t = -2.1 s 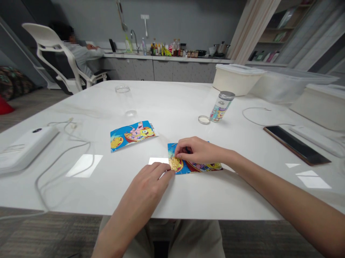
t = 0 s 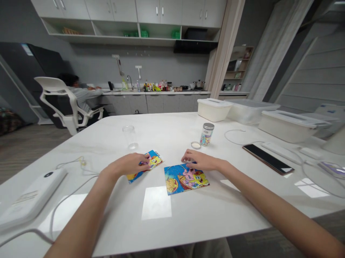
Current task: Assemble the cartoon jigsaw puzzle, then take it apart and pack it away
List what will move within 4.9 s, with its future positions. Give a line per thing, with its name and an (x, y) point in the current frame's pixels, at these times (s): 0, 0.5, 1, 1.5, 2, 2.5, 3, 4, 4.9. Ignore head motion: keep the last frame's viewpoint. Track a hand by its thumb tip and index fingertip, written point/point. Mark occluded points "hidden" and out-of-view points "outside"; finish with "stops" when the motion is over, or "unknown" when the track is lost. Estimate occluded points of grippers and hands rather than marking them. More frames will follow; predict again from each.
cartoon jigsaw puzzle: (185, 178) (176, 182) (169, 182) stops
cartoon reference picture sheet: (144, 164) (163, 151) (163, 157) (163, 158) stops
left hand: (150, 166)/(148, 167) (164, 157)/(168, 155) (157, 159)/(160, 155) (155, 162)/(154, 153) (156, 168)/(156, 158) (156, 166)/(156, 159) (157, 165)/(156, 155) stops
right hand: (187, 165)/(183, 163) (182, 183)/(175, 172) (177, 155)/(169, 150) (179, 157)/(173, 155) (179, 157)/(173, 154) (179, 160)/(173, 157) (177, 166)/(172, 157) (200, 131)/(204, 134) (189, 150)/(197, 159)

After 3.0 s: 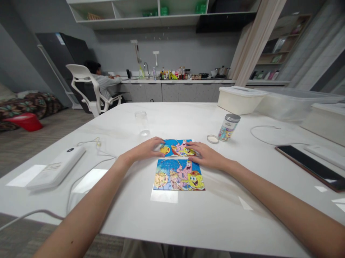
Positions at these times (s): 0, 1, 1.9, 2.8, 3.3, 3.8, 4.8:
left hand: (167, 155)/(167, 145) (166, 154)/(166, 142) (165, 156)/(166, 144) (167, 151)/(166, 140) (169, 151)/(165, 137) (170, 149)/(169, 135) (172, 146)/(164, 139)
right hand: (188, 158)/(184, 149) (220, 122)/(226, 126) (204, 143)/(213, 154) (195, 153)/(189, 154) (195, 150)/(192, 148) (191, 148)/(192, 138) (193, 148)/(195, 142)

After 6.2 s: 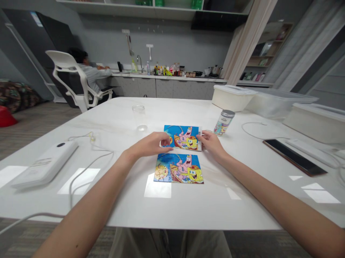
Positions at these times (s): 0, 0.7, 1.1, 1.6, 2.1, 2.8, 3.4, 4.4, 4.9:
cartoon jigsaw puzzle: (178, 168) (181, 167) (182, 165) (180, 165) (178, 165) (177, 165) (177, 165) (174, 159) (164, 147)
left hand: (172, 149)/(168, 146) (194, 186)/(199, 162) (190, 179)/(195, 158) (163, 180)/(173, 153) (161, 177)/(170, 153) (160, 173)/(168, 151) (160, 172)/(168, 151) (188, 176)/(193, 162) (181, 168)/(187, 154)
right hand: (194, 135)/(195, 135) (195, 142)/(189, 141) (197, 140)/(190, 139) (198, 168)/(192, 157) (195, 170)/(186, 156) (197, 173)/(186, 154) (197, 172)/(186, 155) (194, 144)/(189, 141) (195, 143)/(194, 139)

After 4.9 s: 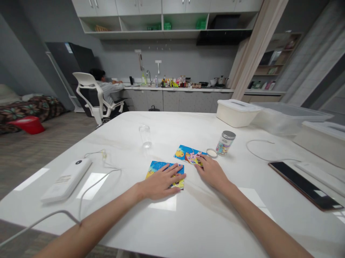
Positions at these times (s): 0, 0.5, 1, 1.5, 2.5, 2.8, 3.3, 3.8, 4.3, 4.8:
cartoon jigsaw puzzle: (165, 174) (152, 160) (151, 158) (150, 158) (138, 148) stops
cartoon reference picture sheet: (190, 156) (188, 156) (182, 159) (181, 160) (168, 156) (168, 155) (169, 144) stops
clear plastic jar: (146, 137) (146, 137) (146, 137) (146, 137) (144, 136) (143, 136) (141, 145) (143, 142) (143, 139) (145, 134)
left hand: (181, 192)/(188, 177) (166, 171)/(171, 161) (164, 167)/(168, 157) (157, 164)/(162, 155) (148, 144)/(140, 135) (147, 142)/(141, 136) (145, 154)/(138, 148) (147, 155)/(140, 149) (146, 147)/(139, 140) (148, 140)/(143, 136)
right hand: (198, 164)/(196, 158) (196, 164)/(193, 158) (192, 166)/(187, 161) (190, 167)/(186, 162) (174, 162)/(171, 157) (174, 162)/(170, 156) (173, 162)/(171, 154) (175, 161)/(173, 153) (172, 151)/(169, 148) (174, 151)/(174, 147)

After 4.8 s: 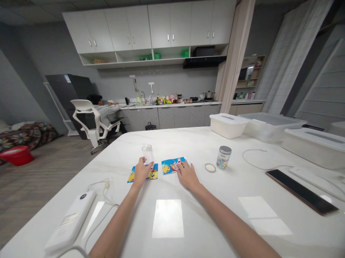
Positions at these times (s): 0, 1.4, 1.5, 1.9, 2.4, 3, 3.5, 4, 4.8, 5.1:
cartoon jigsaw puzzle: (143, 173) (143, 173) (143, 173) (143, 173) (143, 173) (143, 173) (143, 173) (142, 173) (139, 173) (135, 174)
cartoon reference picture sheet: (174, 166) (174, 166) (174, 166) (174, 166) (174, 166) (174, 166) (177, 165) (177, 165) (168, 169) (165, 169)
clear plastic jar: (148, 156) (176, 166) (176, 166) (176, 167) (176, 167) (160, 153) (149, 152) stops
round metal jar lid: (210, 168) (184, 156) (183, 156) (182, 155) (183, 156) (160, 143) (148, 145) stops
left hand: (152, 162)/(146, 158) (173, 178)/(171, 169) (175, 179)/(172, 170) (178, 179)/(176, 169) (176, 174)/(176, 166) (162, 162)/(155, 155) (153, 158)/(147, 153) unknown
right hand: (178, 170)/(177, 165) (189, 153)/(189, 154) (186, 155)/(186, 155) (186, 155)/(182, 154) (186, 156)/(184, 155) (185, 159)/(182, 158) (177, 165)/(176, 165) (177, 174)/(174, 170) (171, 180)/(168, 173) (169, 183)/(166, 176)

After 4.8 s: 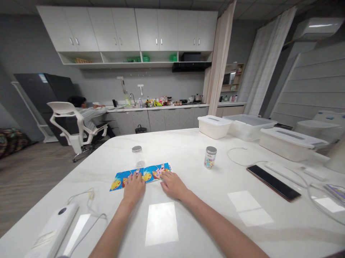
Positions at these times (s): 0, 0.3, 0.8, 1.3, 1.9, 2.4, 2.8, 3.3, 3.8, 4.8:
cartoon jigsaw puzzle: (127, 179) (123, 180) (120, 180) stops
cartoon reference picture sheet: (157, 173) (155, 174) (150, 174) stops
lidded jar with cartoon label: (210, 158) (210, 158) (210, 158) (210, 158) (210, 158) (205, 160) (179, 188) (174, 204) (176, 207) (209, 157)
left hand: (141, 181)/(143, 175) (137, 183)/(139, 178) (133, 182)/(135, 178) (142, 181)/(143, 176) (154, 179)/(153, 173) (163, 182)/(164, 175) (174, 198)/(171, 189) (172, 215)/(169, 205) unknown
right hand: (162, 183)/(159, 177) (159, 187)/(156, 179) (153, 190)/(151, 181) (154, 188)/(152, 183) (189, 152)/(190, 145) (201, 156)/(206, 148) (175, 187)/(178, 170) (176, 211)/(172, 190) (176, 212)/(172, 188) (206, 157)/(218, 146)

